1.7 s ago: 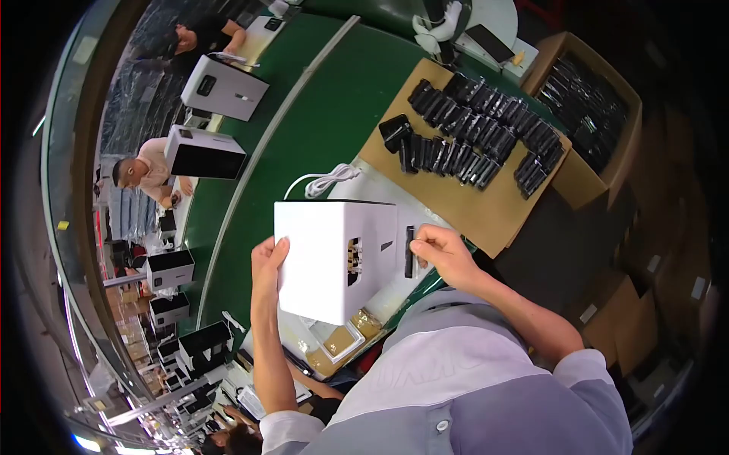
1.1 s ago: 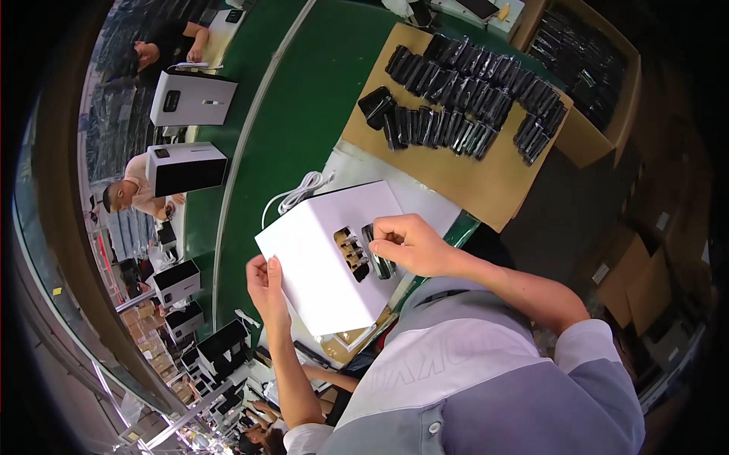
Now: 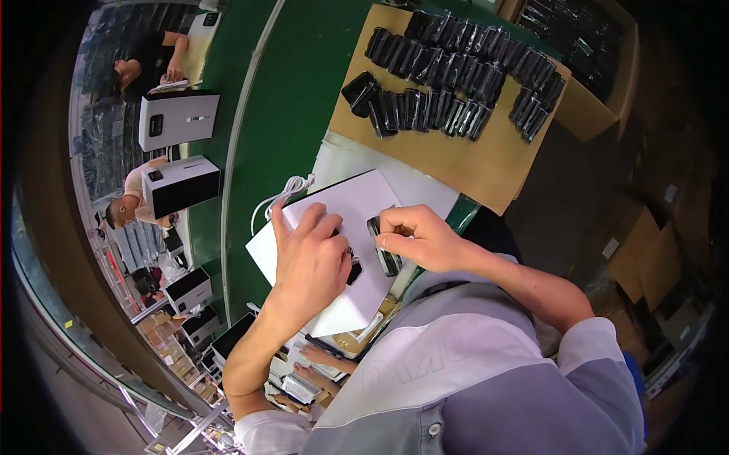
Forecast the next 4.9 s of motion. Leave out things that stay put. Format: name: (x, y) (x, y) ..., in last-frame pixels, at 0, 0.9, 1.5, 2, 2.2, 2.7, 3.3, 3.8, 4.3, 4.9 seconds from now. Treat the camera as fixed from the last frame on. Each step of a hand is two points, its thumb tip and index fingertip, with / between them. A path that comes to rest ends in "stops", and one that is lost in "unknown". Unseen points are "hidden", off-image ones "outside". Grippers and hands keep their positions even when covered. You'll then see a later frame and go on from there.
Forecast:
white and black dehumidifier: (328, 253) (323, 255) (327, 259) (326, 258) (332, 262) (331, 257) (337, 254) (344, 247) (303, 189) (208, 29)
black control panel: (384, 246) (350, 258) (343, 255) (343, 254) (346, 253) (348, 250) (354, 248) (364, 242) hidden hidden
left hand: (340, 256)/(338, 253) (277, 265)/(252, 250) (284, 265)/(265, 248) (292, 266)/(264, 246) (292, 261)/(265, 243) (288, 258)/(264, 241) (283, 258)/(277, 244) (295, 272)/(290, 264) (244, 187)/(246, 196) (173, 36)/(177, 41)
right hand: (379, 241)/(400, 246) (346, 255)/(366, 251) (342, 258)/(360, 254) (341, 263)/(357, 253) (343, 261)/(359, 251) (364, 285)/(377, 273) (377, 177)/(373, 143) (395, 190)/(394, 166) (437, 178)/(433, 151) (443, 191)/(439, 165)

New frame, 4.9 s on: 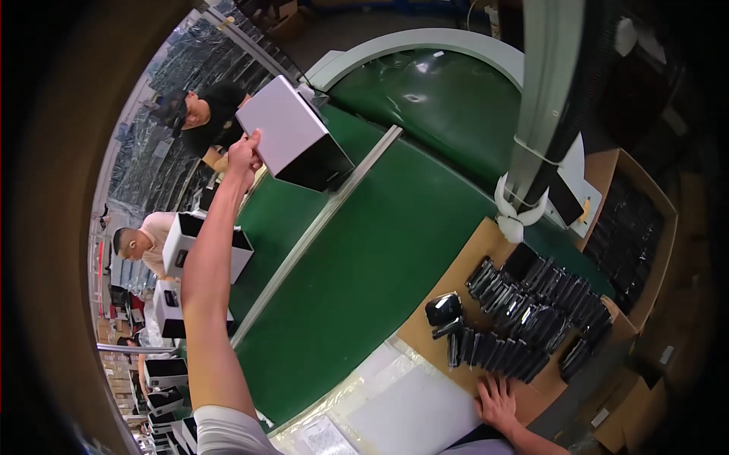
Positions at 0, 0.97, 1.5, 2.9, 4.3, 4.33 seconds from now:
white and black dehumidifier: (294, 134) (228, 284) stops
white and black dehumidifier: (216, 448) (216, 448) (216, 448) (213, 421) outside outside
left hand: (259, 130)/(261, 139) (403, 427)/(404, 422) outside (188, 425)/(171, 407) (347, 446)/(337, 444) (353, 450)/(343, 449)
right hand: (476, 402)/(481, 381) (482, 392)/(484, 370) (480, 384)/(481, 366) (404, 428)/(404, 422) (502, 411)/(505, 398) (503, 412)/(506, 399)

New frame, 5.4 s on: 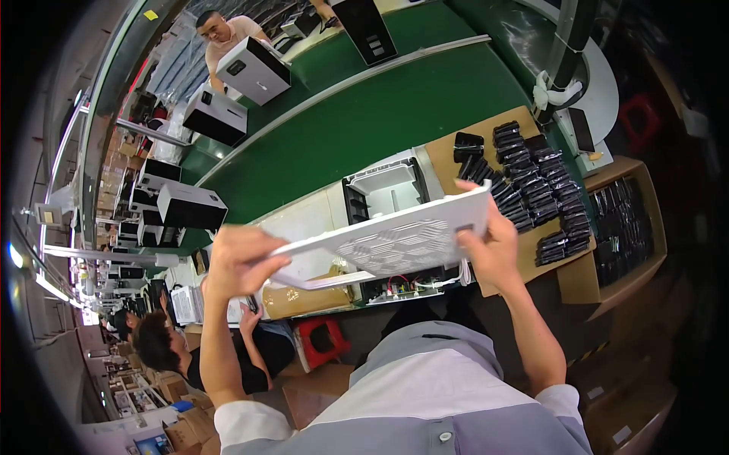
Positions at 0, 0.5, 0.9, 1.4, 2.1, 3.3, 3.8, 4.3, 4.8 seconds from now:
white and black dehumidifier: (393, 216) (393, 216) (393, 216) (393, 216) (404, 230) (407, 232) (363, 220) (374, 221) (374, 221)
white vented back cover: (382, 241) (427, 232) (407, 239) (406, 235) (401, 229) (357, 220) hidden hidden hidden
black control panel: hidden hidden hidden hidden hidden (508, 223) (514, 232) (505, 253) (481, 259)
black control panel: hidden hidden hidden hidden hidden (506, 217) (513, 226) (500, 247) (479, 241)
left hand: (283, 258)/(278, 242) (355, 186)/(357, 174) (375, 173)/(377, 164) (384, 175)/(385, 162) (398, 170)/(396, 157) (386, 295)/(379, 288) (307, 191)/(306, 196) (334, 208)/(333, 197) (469, 267)/(467, 264)
right hand: (452, 241)/(456, 205) (473, 287)/(465, 279) (415, 296)/(399, 311) (411, 298)/(406, 313) (339, 275)/(346, 242) (507, 225)/(502, 227) (512, 232)/(509, 236) (514, 263)/(510, 268) (483, 268)/(481, 272)

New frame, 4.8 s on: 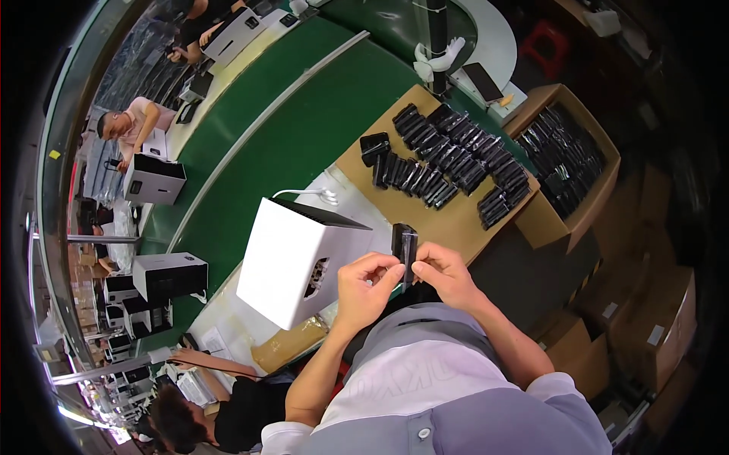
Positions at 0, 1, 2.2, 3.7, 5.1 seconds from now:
black control panel: (410, 257) (396, 263) (396, 270) (375, 252) (377, 264)
black control panel: (399, 242) (446, 232) stops
left hand: (400, 269)/(399, 266) (375, 277)/(383, 277) (375, 273)/(372, 270) (364, 268)/(363, 260) (366, 273)/(365, 267)
right hand: (416, 264)/(416, 269) (405, 264)/(396, 266) (401, 271)/(396, 269) (396, 276)/(401, 250) (407, 259)/(405, 265)

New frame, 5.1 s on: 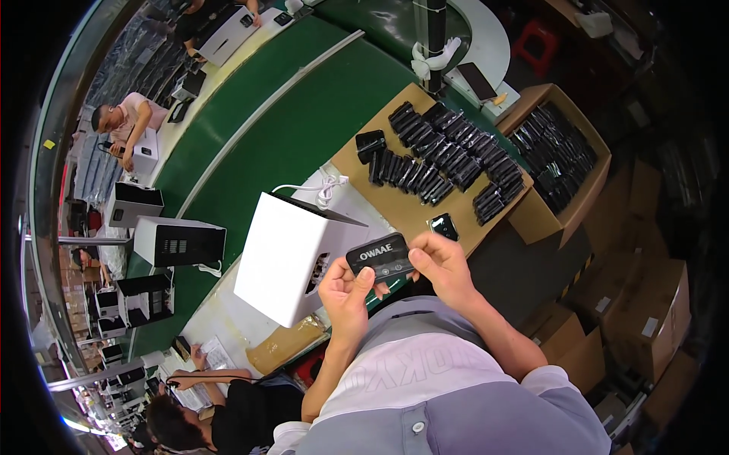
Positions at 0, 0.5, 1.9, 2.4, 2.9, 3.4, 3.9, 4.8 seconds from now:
white and black dehumidifier: (296, 257) (296, 257) (296, 257) (296, 257) (299, 257) (305, 270) stops
black control panel: (379, 258) (391, 269) (385, 263) (391, 248) (386, 264) (361, 271) (341, 267) (338, 269)
left hand: (369, 268)/(367, 262) (366, 272)/(361, 253) (358, 271)/(356, 263) (373, 272)/(384, 267) (253, 233)/(252, 231) (254, 254)/(266, 258) (273, 245)/(268, 236) (279, 250)/(266, 236)
right hand: (409, 252)/(407, 259) (400, 251)/(401, 246) (422, 252)/(423, 243) (400, 248)/(399, 260) (391, 262)/(398, 275) (362, 267)/(376, 274) (343, 268)/(358, 270) (339, 273)/(354, 274)

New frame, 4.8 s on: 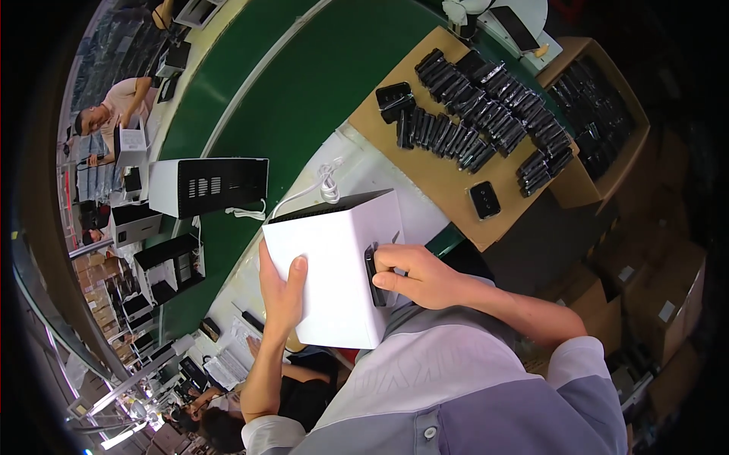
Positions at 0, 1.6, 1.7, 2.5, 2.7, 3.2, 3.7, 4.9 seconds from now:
white and black dehumidifier: (333, 270) (308, 146) (296, 122) outside outside (240, 14) stops
white and black dehumidifier: (210, 187) (210, 187) (210, 187) (210, 187) (210, 187) (233, 138) (198, 126) (355, 220)
left hand: (301, 255)/(283, 232) (277, 128)/(279, 132) (261, 98)/(265, 103) outside (204, 1)/(195, 4) (189, 169)/(197, 129) (136, 155)/(146, 90) (302, 252)/(289, 251)
right hand: (377, 279)/(394, 278) (421, 215)/(420, 206) (419, 213)/(419, 204) (426, 226)/(427, 218) (423, 222)/(424, 215) (425, 212)/(426, 202) (375, 177)/(356, 209) (443, 190)/(437, 177)

